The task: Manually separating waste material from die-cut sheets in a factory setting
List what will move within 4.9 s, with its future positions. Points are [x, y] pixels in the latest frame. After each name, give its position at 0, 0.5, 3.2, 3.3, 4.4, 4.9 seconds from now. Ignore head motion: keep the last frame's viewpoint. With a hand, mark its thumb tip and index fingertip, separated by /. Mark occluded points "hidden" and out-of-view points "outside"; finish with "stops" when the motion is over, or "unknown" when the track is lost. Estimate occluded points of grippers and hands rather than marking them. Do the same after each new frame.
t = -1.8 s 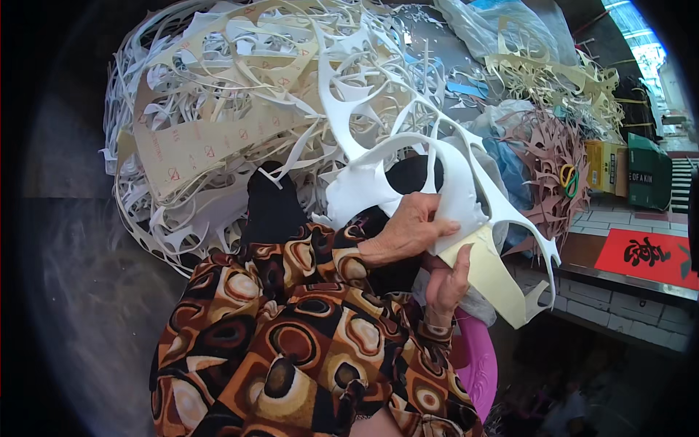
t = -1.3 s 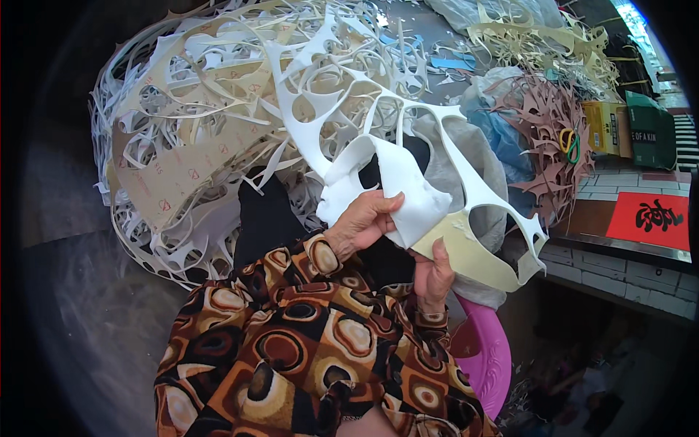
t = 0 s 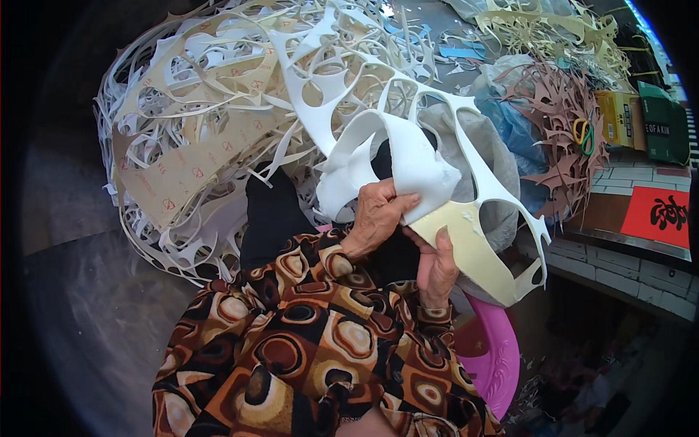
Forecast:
white die-cut foam sheet with pale yellow backing: [435, 186] [419, 176] [423, 179] [424, 178] [429, 179] [416, 184]
left hand: [417, 198]/[420, 192] [400, 174]/[404, 172] [421, 204]/[423, 174] [421, 202]/[424, 174] [417, 240]/[420, 178] [410, 220]/[412, 193]
right hand: [445, 231]/[440, 209] [447, 226]/[437, 205] [425, 232]/[430, 219] [425, 232]/[431, 219] [450, 232]/[451, 212] [439, 231]/[439, 214]

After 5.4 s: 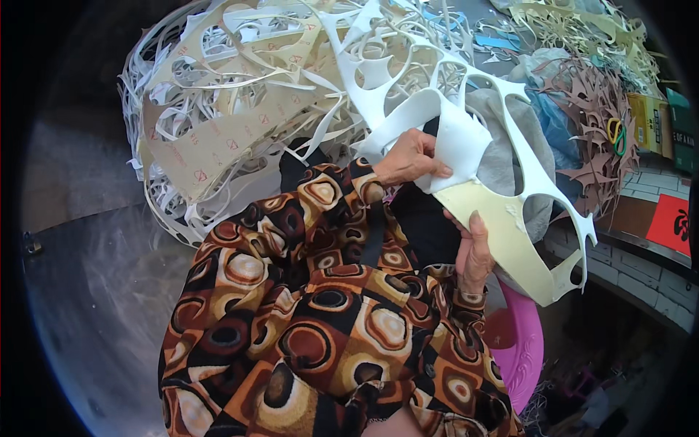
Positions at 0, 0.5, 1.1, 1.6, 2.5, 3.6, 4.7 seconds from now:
left hand: [447, 172]/[449, 163] [466, 197]/[465, 165] [456, 168]/[452, 161] [465, 192]/[467, 161] [461, 183]/[462, 166] [452, 184]/[459, 158] [450, 183]/[450, 168]
right hand: [478, 214]/[475, 194] [481, 222]/[486, 203] [475, 221]/[475, 201] [470, 224]/[473, 206] [463, 227]/[458, 213] [460, 230]/[460, 213] [450, 228]/[454, 219]

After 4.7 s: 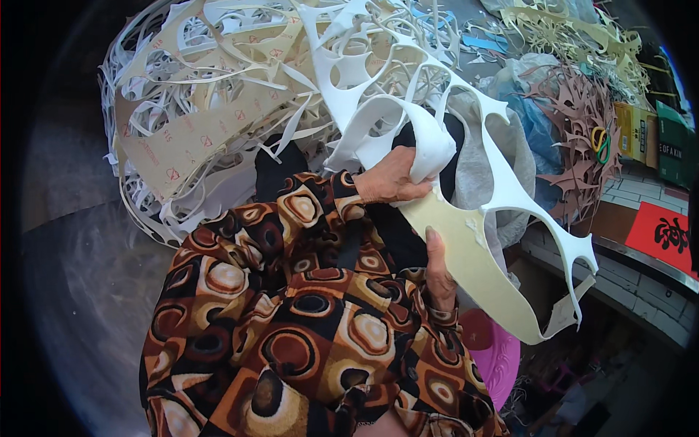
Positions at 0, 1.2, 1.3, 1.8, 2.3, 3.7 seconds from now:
white die-cut foam sheet with pale yellow backing: [436, 157] [428, 157] [424, 154] [441, 172] [435, 165] [452, 177]
left hand: [429, 188]/[430, 173] [425, 187]/[430, 167] [423, 186]/[426, 169] [433, 208]/[439, 179] [429, 174]/[430, 165] [482, 244]/[492, 235]
right hand: [428, 233]/[432, 224] [436, 232]/[438, 220] [439, 231]/[441, 216] [465, 240]/[468, 218] [474, 238]/[475, 214] [449, 233]/[462, 212]

